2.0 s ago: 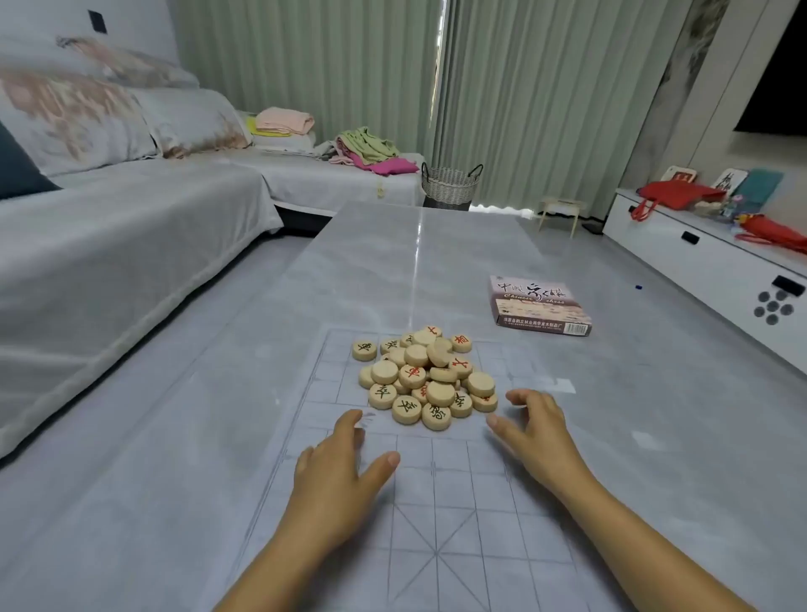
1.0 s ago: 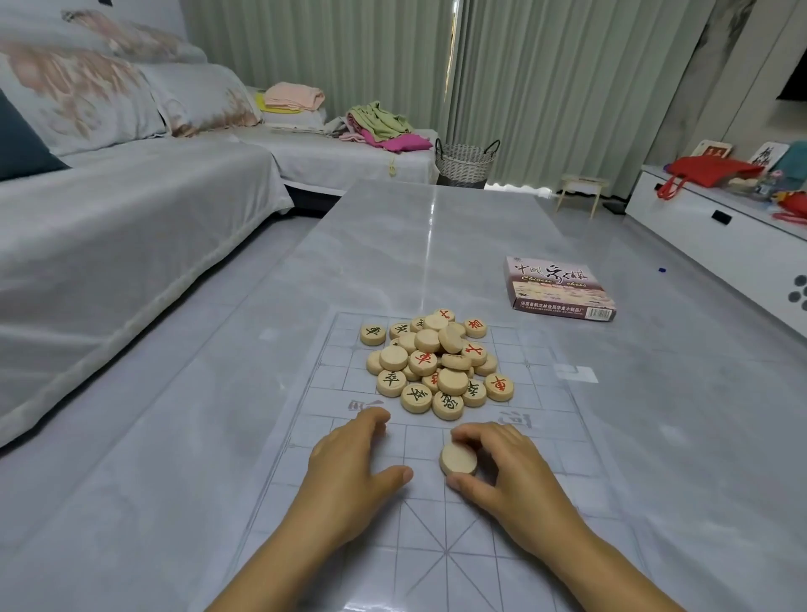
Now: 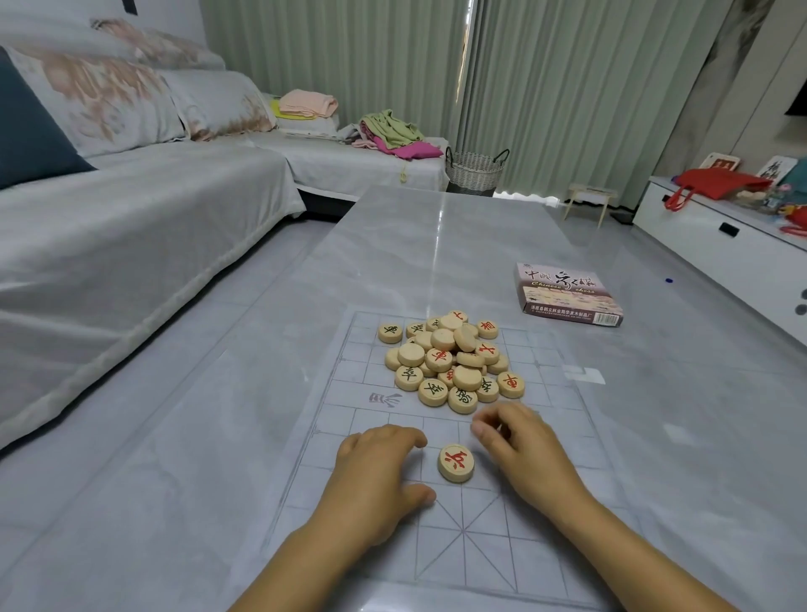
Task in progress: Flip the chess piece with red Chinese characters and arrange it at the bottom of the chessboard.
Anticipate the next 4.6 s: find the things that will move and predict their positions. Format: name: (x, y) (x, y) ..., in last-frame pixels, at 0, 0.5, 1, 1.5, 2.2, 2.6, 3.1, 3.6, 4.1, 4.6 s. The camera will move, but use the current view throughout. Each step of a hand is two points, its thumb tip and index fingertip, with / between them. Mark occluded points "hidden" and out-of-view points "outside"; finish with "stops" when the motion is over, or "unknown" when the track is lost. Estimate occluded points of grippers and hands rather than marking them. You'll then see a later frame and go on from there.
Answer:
wooden chess piece, red 兵: (456, 463) (455, 460) (422, 452) (420, 452) (420, 445) (418, 449) (408, 444) (410, 444) (397, 445) (392, 440)
wooden chess piece, green 炮: (468, 377) (466, 375) (491, 438) (498, 447) (481, 448) stops
wooden chess piece, red 帥: (465, 338) (465, 338) (465, 338) (465, 338) (501, 353) (524, 454) (517, 466) stops
wooden chess piece, red 兵: (443, 338) (443, 338) (443, 338) (443, 338) (443, 338) (443, 338) (443, 338) (435, 384) (427, 445) (427, 445)
left hand: (441, 473)/(433, 417) (470, 474)/(452, 418) (430, 460)/(414, 412) (426, 444)/(419, 412) (420, 443)/(420, 404) (422, 442)/(418, 408) (416, 446)/(404, 397) (412, 446)/(408, 405) (403, 443)/(398, 412) (395, 445)/(384, 405)
right hand: (471, 420)/(469, 421) (451, 367)/(472, 346) (499, 415)/(492, 421) (501, 412)/(495, 393) (486, 354)/(496, 339) (510, 467)/(521, 437) (450, 340)/(439, 318) (425, 392)/(425, 369) (417, 456)/(425, 431) (412, 345)/(394, 336)

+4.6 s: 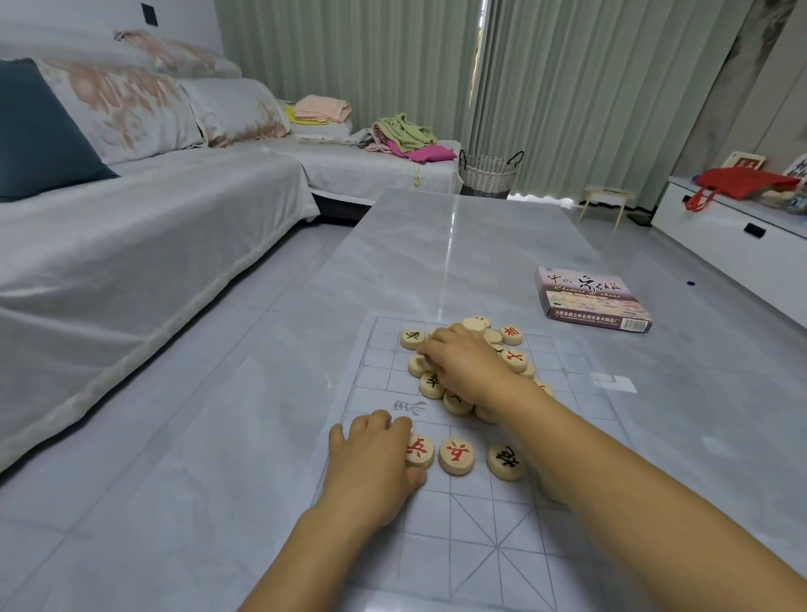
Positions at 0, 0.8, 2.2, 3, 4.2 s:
wooden chess piece, red 炮: (429, 360) (554, 443) stops
wooden chess piece, red 相: (474, 326) (474, 326) (599, 443) (591, 441) (589, 446)
wooden chess piece, red 兵: (451, 347) (451, 347) (451, 347) (442, 350) (421, 423)
left hand: (423, 456)/(411, 414) (428, 448)/(417, 404) (422, 391)/(420, 370) (438, 354)/(447, 338) (422, 358)/(429, 340)
right hand: (437, 352)/(418, 342) (529, 394)/(529, 387) (579, 451)/(575, 417) (581, 458)/(572, 402) (577, 451)/(564, 409)

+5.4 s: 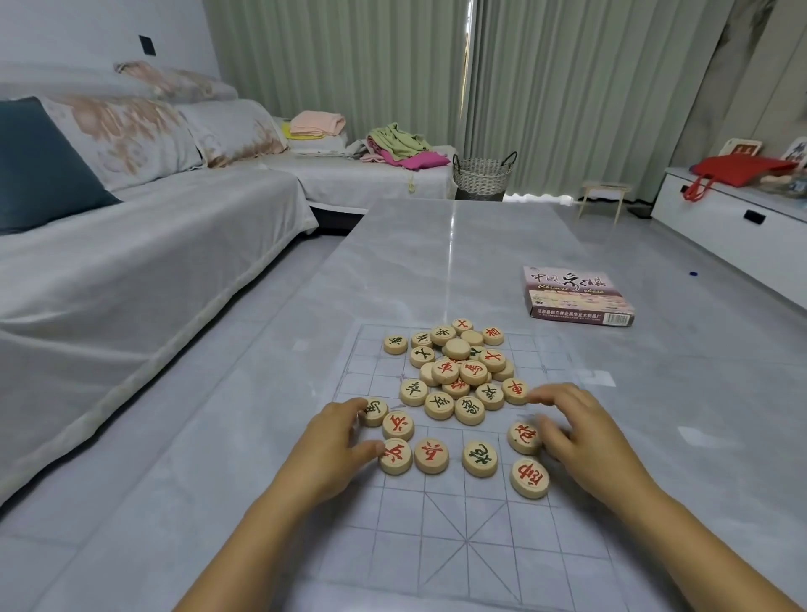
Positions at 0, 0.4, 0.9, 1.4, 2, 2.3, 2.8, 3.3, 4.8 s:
wooden chess piece, red 車: (445, 371) (444, 371) (453, 435) stops
wooden chess piece, red 馬: (473, 372) (473, 372) (473, 372) (478, 384) (495, 440) stops
wooden chess piece, green 象: (456, 348) (456, 348) (456, 348) (456, 348) (456, 348) (452, 351) (543, 406) (518, 419) (518, 419)
wooden chess piece, green 馬: hidden hidden hidden hidden hidden hidden (502, 369) (502, 369) (552, 378)
left hand: (385, 433)/(368, 389) (384, 444)/(372, 389) (386, 455)/(378, 406) (384, 453)/(377, 402) (389, 454)/(382, 403) (389, 451)/(384, 398) (392, 452)/(385, 401) (395, 459)/(389, 398) (399, 462)/(391, 394)
right hand: (532, 410)/(519, 392) (436, 364)/(436, 351) (453, 428)/(447, 416) (467, 388)/(466, 360) (468, 366)/(470, 351) (449, 340)/(451, 335) (545, 390)/(538, 400) (505, 359)/(515, 351) (544, 374)/(551, 371)

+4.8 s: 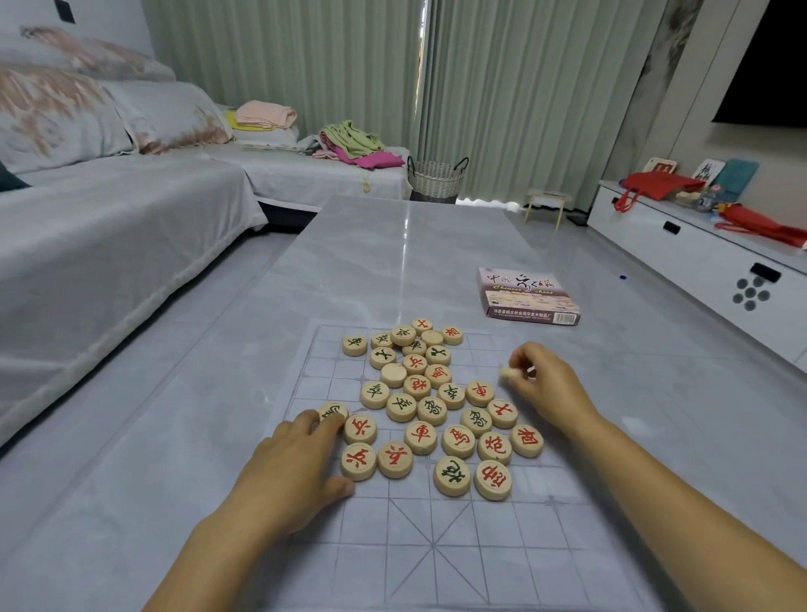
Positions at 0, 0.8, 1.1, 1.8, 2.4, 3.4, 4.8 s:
wooden chess piece, green 炮: (393, 374) (389, 372) (436, 368) (548, 420) (541, 418) (537, 431) (537, 431)
wooden chess piece, green character: (403, 334) (403, 334) (403, 334) (408, 333) (358, 358) hidden (347, 384)
wooden chess piece, green 將: (432, 338) (432, 338) (432, 338) (432, 338) (432, 338) (435, 338) (419, 516)
left hand: (364, 469)/(354, 398) (366, 465)/(349, 397) (361, 462)/(342, 391) (397, 338)/(402, 317) (365, 362)/(366, 344) (429, 332)/(435, 331) (427, 515)/(418, 466)
right hand: (504, 372)/(511, 369) (382, 370)/(394, 355) (427, 346)/(427, 339) (533, 414)/(536, 403) (533, 408)/(530, 396) (551, 412)/(529, 389) (533, 427)/(528, 415)

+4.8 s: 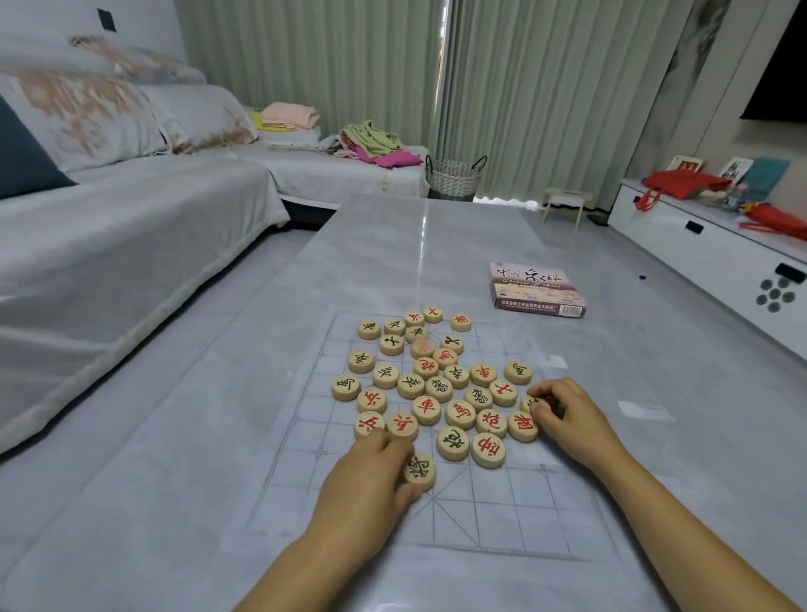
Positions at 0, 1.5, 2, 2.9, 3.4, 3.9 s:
wooden chess piece, green 炮: (453, 443) (410, 464) (384, 457) (341, 444) (347, 443) (354, 442)
wooden chess piece, red 兵: (372, 401) (372, 401) (372, 401) (428, 417) (526, 384) (526, 384)
left hand: (426, 470)/(420, 430) (404, 451)/(418, 425) (401, 508)/(410, 523) (350, 447)/(342, 395) (367, 440)/(355, 390) (368, 439)/(359, 391)
right hand: (529, 405)/(525, 394) (423, 469)/(415, 443) (439, 427)/(437, 409) (404, 428)/(428, 401) (563, 353)/(562, 370) (534, 371)/(533, 365)

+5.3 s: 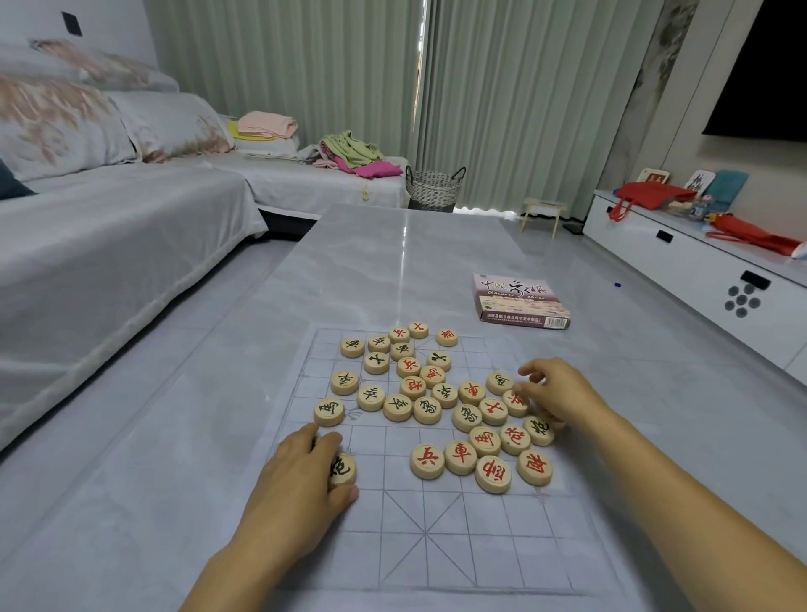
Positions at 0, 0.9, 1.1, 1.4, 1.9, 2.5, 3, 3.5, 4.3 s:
wooden chess piece, green 炮: (342, 469) (332, 471) (336, 472) (333, 473) (334, 470) (333, 458) stops
wooden chess piece, green 炮: (540, 429) (540, 431) (540, 431) (527, 402) (387, 446) stops
wooden chess piece, green 士: (439, 361) (439, 361) (439, 361) (439, 361) (439, 361) (435, 354) (347, 402) stops
wooden chess piece, green 卒: (401, 351) (401, 351) (401, 351) (401, 351) (401, 351) (401, 351) (401, 351) (394, 342) (306, 353)
left hand: (361, 467)/(346, 416) (347, 475)/(327, 416) (356, 472)/(337, 411) (351, 475)/(332, 416) (358, 468)/(337, 409) (360, 455)/(330, 385) (361, 449)/(327, 387) (364, 449)/(323, 389) (354, 444)/(320, 391)
right hand: (513, 381)/(519, 369) (514, 411)/(512, 390) (539, 441)/(530, 412) (509, 410)/(519, 389) (383, 425)/(394, 402) (427, 353)/(440, 347) (331, 418)/(347, 389) (394, 341)/(413, 334) (364, 346)/(378, 337)

